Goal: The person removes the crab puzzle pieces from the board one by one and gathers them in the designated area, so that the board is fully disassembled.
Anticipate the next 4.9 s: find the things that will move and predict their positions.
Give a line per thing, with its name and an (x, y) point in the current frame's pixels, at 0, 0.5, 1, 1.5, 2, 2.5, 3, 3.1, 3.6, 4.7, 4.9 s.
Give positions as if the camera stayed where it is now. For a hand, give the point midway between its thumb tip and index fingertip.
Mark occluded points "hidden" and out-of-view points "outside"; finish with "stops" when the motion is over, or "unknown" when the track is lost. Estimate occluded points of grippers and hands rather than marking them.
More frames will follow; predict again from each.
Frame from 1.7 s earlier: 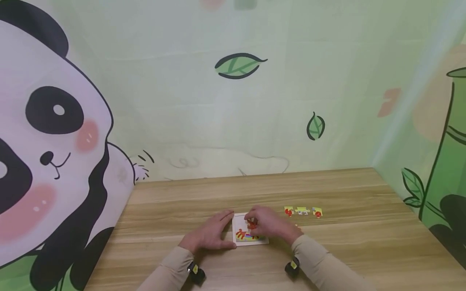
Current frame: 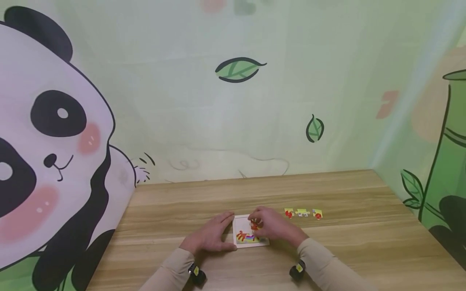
orange crab-body puzzle piece: (256, 226) (257, 226) (263, 222) (274, 220) (283, 219) (297, 223) (309, 225) (309, 226) (307, 230) hidden hidden
right hand: (247, 221) (249, 220) (255, 217) (265, 215) (273, 215) (286, 220) (296, 222) (297, 222) (298, 224) (289, 218) (282, 216)

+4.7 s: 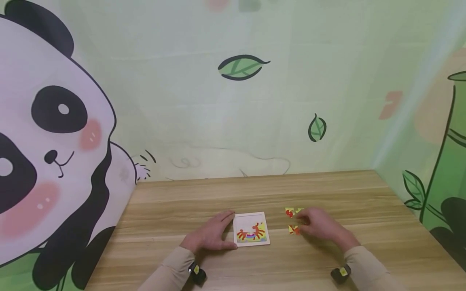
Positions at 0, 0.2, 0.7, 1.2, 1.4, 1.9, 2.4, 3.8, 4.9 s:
yellow and orange puzzle edge piece: (259, 228) (259, 228) (259, 228) (259, 228) (259, 228) (260, 228) (260, 227) (260, 225) (278, 210)
right hand: (290, 218) (282, 216) (265, 215) (255, 219) (254, 221) (253, 223) (253, 222) (253, 219) (267, 206)

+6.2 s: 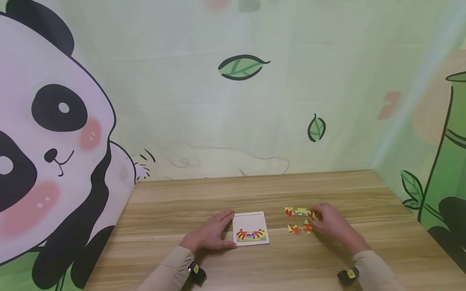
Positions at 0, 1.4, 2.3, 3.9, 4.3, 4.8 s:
yellow and orange puzzle edge piece: (314, 216) (320, 225) (320, 228) hidden hidden (321, 227)
right hand: (301, 211) (310, 221) (311, 222) (288, 208) (279, 207) (263, 210)

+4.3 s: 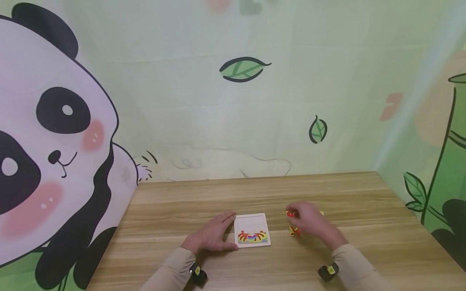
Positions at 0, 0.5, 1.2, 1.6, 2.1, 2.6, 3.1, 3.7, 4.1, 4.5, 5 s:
right hand: (280, 209) (264, 212) (246, 224) (241, 228) stops

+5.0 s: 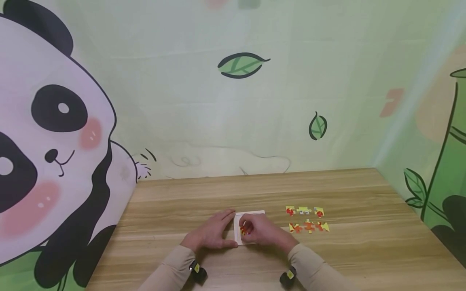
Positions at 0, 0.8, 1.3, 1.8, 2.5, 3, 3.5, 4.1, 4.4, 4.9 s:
crab-leg puzzle corner piece: (245, 230) (248, 227) (257, 225) (265, 225) (282, 229) (294, 234) (298, 237) (301, 243) (300, 247) (299, 248)
right hand: (238, 227) (241, 223) (248, 221) (257, 222) (272, 225) (284, 229) (288, 232) (291, 238) stops

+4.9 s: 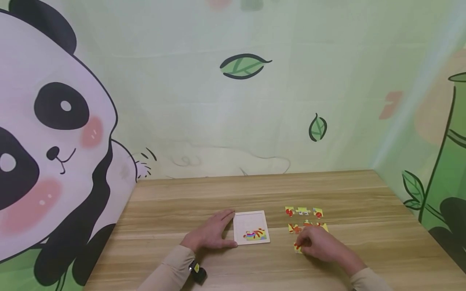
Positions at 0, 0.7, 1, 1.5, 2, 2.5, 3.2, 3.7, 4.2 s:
right hand: (291, 240) (291, 239) (287, 235) (280, 229) (270, 226) (260, 223) (249, 224) stops

